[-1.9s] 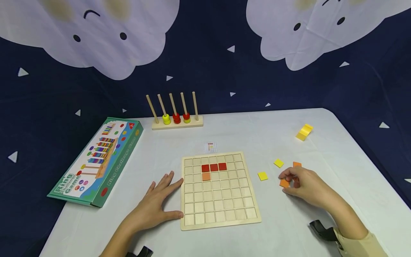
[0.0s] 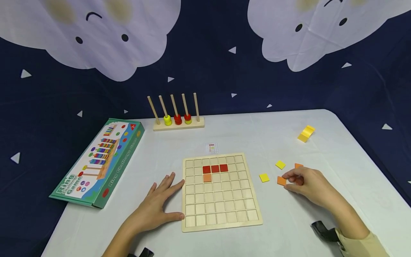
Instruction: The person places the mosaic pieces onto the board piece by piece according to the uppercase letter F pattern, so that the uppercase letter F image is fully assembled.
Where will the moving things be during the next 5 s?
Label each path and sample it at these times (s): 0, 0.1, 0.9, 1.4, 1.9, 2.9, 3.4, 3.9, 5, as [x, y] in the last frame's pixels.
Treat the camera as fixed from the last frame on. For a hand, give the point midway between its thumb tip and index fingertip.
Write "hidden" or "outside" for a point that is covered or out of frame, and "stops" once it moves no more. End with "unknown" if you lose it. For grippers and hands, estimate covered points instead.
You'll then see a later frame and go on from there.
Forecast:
orange square mosaic tile: [281, 181] [281, 181] [256, 175] [234, 175] [220, 177] [209, 182] [208, 184] stops
right hand: [285, 184] [284, 183] [259, 176] [237, 177] [224, 178] [213, 183] [212, 186] stops

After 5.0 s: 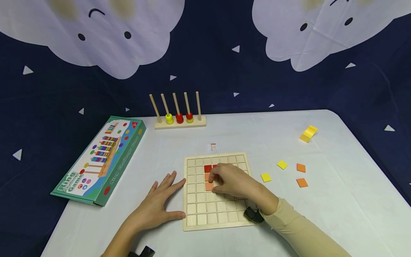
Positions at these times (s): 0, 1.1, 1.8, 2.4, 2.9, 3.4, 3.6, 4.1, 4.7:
orange square mosaic tile: [302, 183] [302, 183] [302, 183] [302, 183] [302, 183] [301, 183] [301, 183] [299, 183] [285, 177]
right hand: [213, 189] [258, 176] [299, 181] [307, 185] [307, 185] [306, 185] [306, 185] [304, 186] [288, 180]

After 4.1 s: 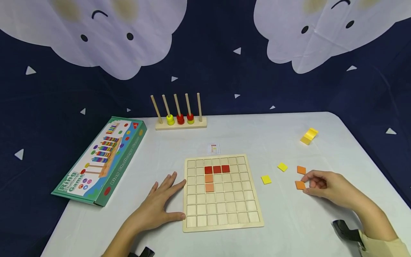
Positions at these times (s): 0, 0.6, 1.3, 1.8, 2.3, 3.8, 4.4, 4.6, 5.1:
orange square mosaic tile: [300, 185] [285, 179] [256, 178] [238, 184] [226, 191] [212, 198] stops
right hand: [305, 188] [289, 182] [262, 182] [243, 187] [230, 194] [217, 199] stops

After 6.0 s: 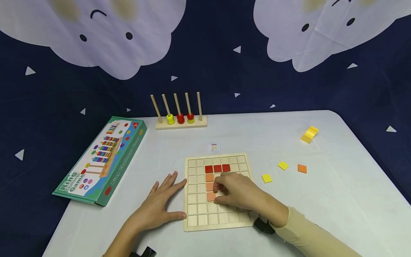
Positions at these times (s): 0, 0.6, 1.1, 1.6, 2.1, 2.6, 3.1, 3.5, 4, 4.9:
orange square mosaic tile: [302, 168] [302, 168] [302, 168] [302, 168] [302, 168] [302, 168] [302, 168] [303, 169] [302, 169] [282, 171]
right hand: [217, 198] [237, 185] [260, 176] [280, 170] [295, 169] [301, 171] [302, 172] [305, 170] [305, 171] [285, 173]

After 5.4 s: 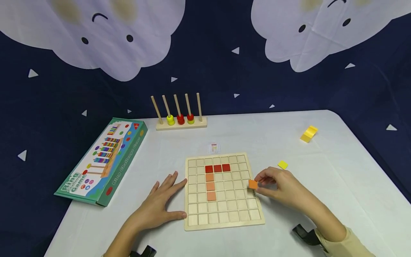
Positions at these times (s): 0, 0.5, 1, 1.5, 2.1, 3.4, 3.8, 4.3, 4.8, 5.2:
orange square mosaic tile: [253, 185] [232, 198] [218, 204] [214, 206] stops
right hand: [256, 187] [236, 201] [222, 205] [218, 207] [217, 207] [216, 208] [218, 207] [236, 193] [262, 180] [270, 176]

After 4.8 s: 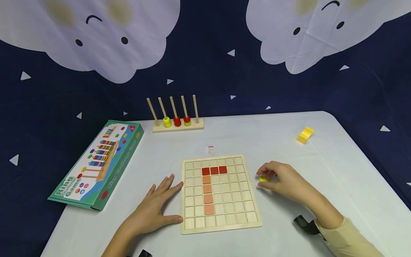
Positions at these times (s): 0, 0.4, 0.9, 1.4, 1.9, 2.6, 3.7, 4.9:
yellow square mosaic tile: [263, 179] [263, 179] [263, 179] [264, 179] [263, 179] [263, 178] [236, 181] [218, 187]
right hand: [259, 181] [266, 178] [268, 178] [267, 180] [267, 181] [267, 181] [241, 184] [223, 189]

